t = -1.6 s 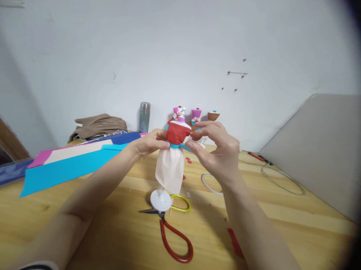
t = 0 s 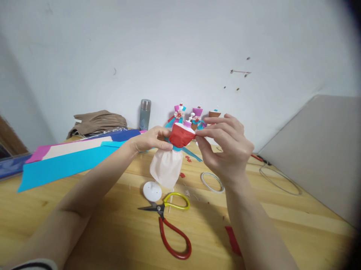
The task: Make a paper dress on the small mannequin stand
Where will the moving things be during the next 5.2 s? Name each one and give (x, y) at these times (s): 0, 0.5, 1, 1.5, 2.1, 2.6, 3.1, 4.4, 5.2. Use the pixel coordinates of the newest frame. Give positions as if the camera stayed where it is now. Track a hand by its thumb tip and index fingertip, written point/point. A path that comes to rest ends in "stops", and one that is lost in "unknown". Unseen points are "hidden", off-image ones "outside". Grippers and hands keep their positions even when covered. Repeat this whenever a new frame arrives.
small mannequin with red and pale pink paper dress: (171, 156) (168, 156) (169, 156) (171, 152) (166, 139) (165, 138) (164, 137) (168, 144) (174, 150)
left hand: (174, 151)/(180, 146) (172, 151)/(178, 147) (171, 153)/(177, 147) (182, 148)/(181, 145) (178, 138)/(178, 141) (177, 134)/(176, 138) (175, 130)/(174, 138) (176, 140)/(174, 137) (185, 146)/(186, 143)
right hand: (199, 133)/(196, 140) (198, 134)/(198, 138) (199, 135)/(198, 137) (201, 133)/(199, 139) (191, 135)/(195, 136) (195, 132)/(194, 135) (197, 132)/(194, 135) (194, 134)/(196, 138) (213, 125)/(211, 131)

